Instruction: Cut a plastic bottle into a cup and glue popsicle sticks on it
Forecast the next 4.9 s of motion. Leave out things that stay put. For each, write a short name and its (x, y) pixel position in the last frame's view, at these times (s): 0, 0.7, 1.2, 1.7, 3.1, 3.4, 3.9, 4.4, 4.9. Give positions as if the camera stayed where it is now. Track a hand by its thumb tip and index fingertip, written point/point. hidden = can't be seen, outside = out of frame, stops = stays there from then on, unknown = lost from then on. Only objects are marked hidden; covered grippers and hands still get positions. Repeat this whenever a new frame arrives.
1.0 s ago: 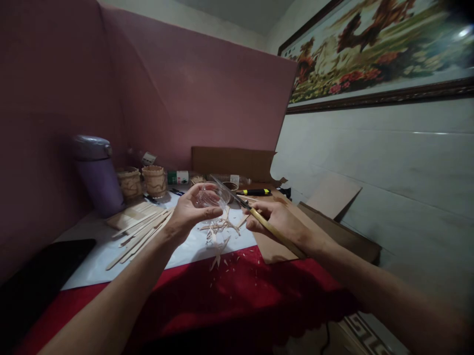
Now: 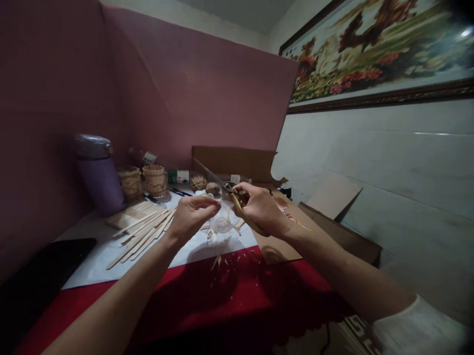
clear plastic cup cut from a bottle: (219, 214) (223, 205) (197, 189) (193, 189) (153, 178) (168, 181) (180, 185) (183, 192) (193, 199)
gold-handled scissors: (234, 196) (255, 189) (254, 204) (260, 225) (241, 237) stops
cut-off top of a clear plastic bottle: hidden hidden (208, 208) (208, 208) (197, 179) (303, 156) hidden hidden hidden
left hand: (224, 206)/(222, 208) (235, 218)/(225, 192) (214, 193)/(195, 180) (210, 187)/(190, 181) (172, 170)/(154, 175) (184, 173)/(164, 178) (194, 179)/(174, 181) (194, 182)/(177, 182) (205, 200)/(192, 189)
right hand: (233, 206)/(229, 197) (235, 198)/(239, 191) (236, 203)/(244, 210) (250, 207)/(252, 232) (210, 195)/(202, 173) (297, 173)/(305, 151) unknown

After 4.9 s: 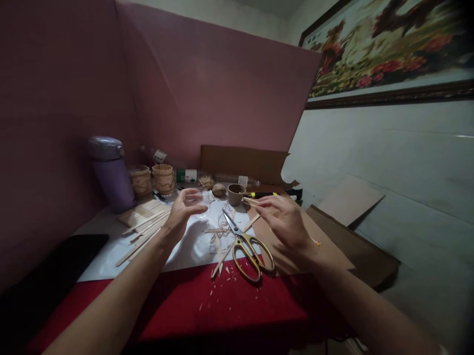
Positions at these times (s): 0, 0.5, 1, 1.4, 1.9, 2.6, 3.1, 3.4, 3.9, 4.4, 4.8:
clear plastic cup cut from a bottle: (198, 204) (204, 215) (203, 219) stops
left hand: (209, 206)/(198, 192) (211, 205)/(197, 195) (209, 213)/(195, 201) (201, 193)/(192, 192) (209, 201)/(195, 193) (210, 214)/(198, 200) (210, 202)/(198, 194) (197, 194)/(191, 192) (192, 193)/(196, 203) (187, 193)/(189, 206) (181, 200)/(185, 200)
right hand: (258, 206)/(256, 209) (239, 208)/(237, 211) (236, 211)/(234, 215) (237, 210)/(235, 215) (241, 203)/(237, 214) (247, 199)/(240, 214) (241, 209)/(241, 213) (242, 204)/(241, 216) (241, 207)/(240, 215) (239, 208)/(242, 215) (240, 206)/(241, 220)

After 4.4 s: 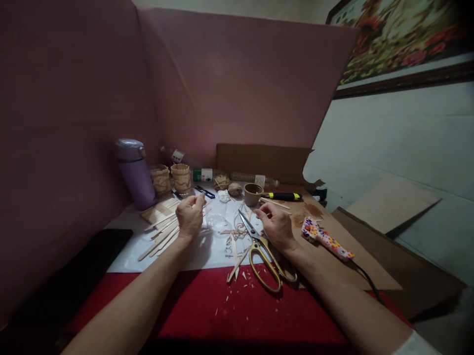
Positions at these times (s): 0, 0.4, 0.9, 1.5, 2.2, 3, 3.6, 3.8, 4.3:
popsicle-stick cup with twine: (181, 178) (181, 178) (181, 178) (181, 178) (182, 179) (225, 168) (243, 183) (249, 183) (256, 188)
left hand: (203, 192)/(205, 204) (197, 198)/(201, 199) (203, 196)/(207, 205) (230, 212)/(215, 197) (188, 173)/(188, 168) (217, 162)/(210, 160) (235, 176)/(228, 172) (241, 176)/(234, 173) (250, 173)/(245, 166)
right hand: (256, 208)/(259, 215) (257, 206)/(259, 221) (259, 204)/(257, 218) (258, 204)/(257, 218) (257, 203)/(256, 219) (258, 202)/(257, 218) (268, 201)/(266, 191) (256, 209)/(268, 186) (263, 198)/(264, 191)

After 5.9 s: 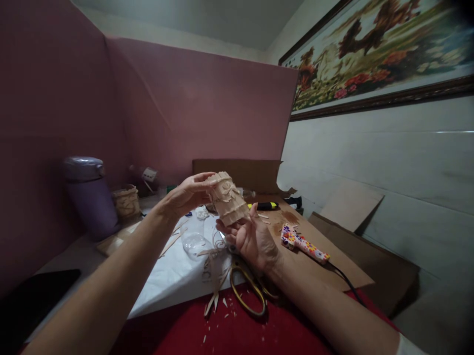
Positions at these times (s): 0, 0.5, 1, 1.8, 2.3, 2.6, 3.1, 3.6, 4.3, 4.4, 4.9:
left hand: (219, 184)/(222, 176) (221, 182)/(217, 183) (213, 169)/(216, 182) (217, 185)/(220, 174) (227, 197)/(234, 181) (227, 192)/(230, 178) (230, 187)/(224, 182) (214, 165)/(212, 178) (213, 168)/(219, 177) (214, 168)/(220, 176) (217, 175)/(220, 175)
right hand: (249, 200)/(229, 208) (243, 208)/(227, 209) (243, 208)/(230, 209) (249, 207)/(232, 206) (249, 207)/(229, 206) (249, 203)/(226, 212) (233, 219)/(234, 209) (243, 213)/(235, 206) (246, 210)/(232, 210) stops

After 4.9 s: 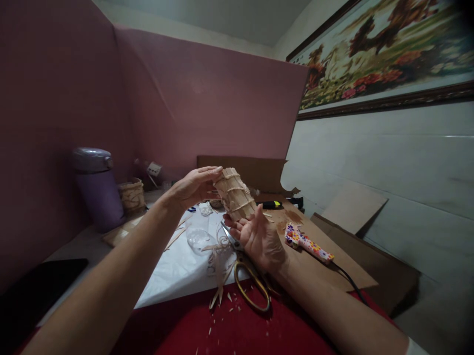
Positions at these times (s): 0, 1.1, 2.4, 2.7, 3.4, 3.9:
popsicle-stick cup with twine: (236, 195) (240, 196) (240, 191) (245, 192) (244, 190) (249, 203)
left hand: (225, 170)/(227, 171) (227, 169)/(229, 168) (237, 197)/(241, 167) (248, 198)/(243, 166) (245, 189)/(240, 166) (233, 197)/(234, 170)
right hand: (253, 205)/(234, 207) (257, 201)/(234, 207) (235, 218)/(246, 196) (236, 217)/(256, 192) (239, 216)/(258, 189) (251, 206)/(263, 186)

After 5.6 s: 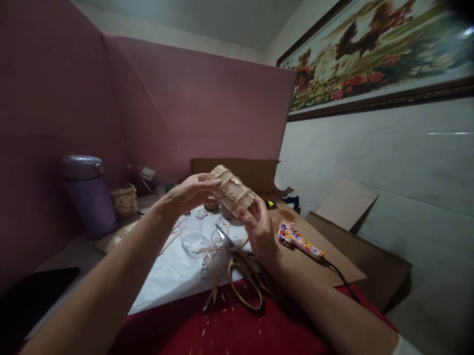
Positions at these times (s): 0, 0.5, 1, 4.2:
popsicle-stick cup with twine: (232, 191) (228, 204) (189, 182) (157, 200)
left hand: (224, 181)/(225, 178) (235, 228)/(251, 190) (200, 180)/(190, 161) (166, 189)/(156, 180)
right hand: (241, 208)/(246, 192) (234, 211)/(243, 193) (233, 218)/(237, 199) (226, 222)/(225, 223)

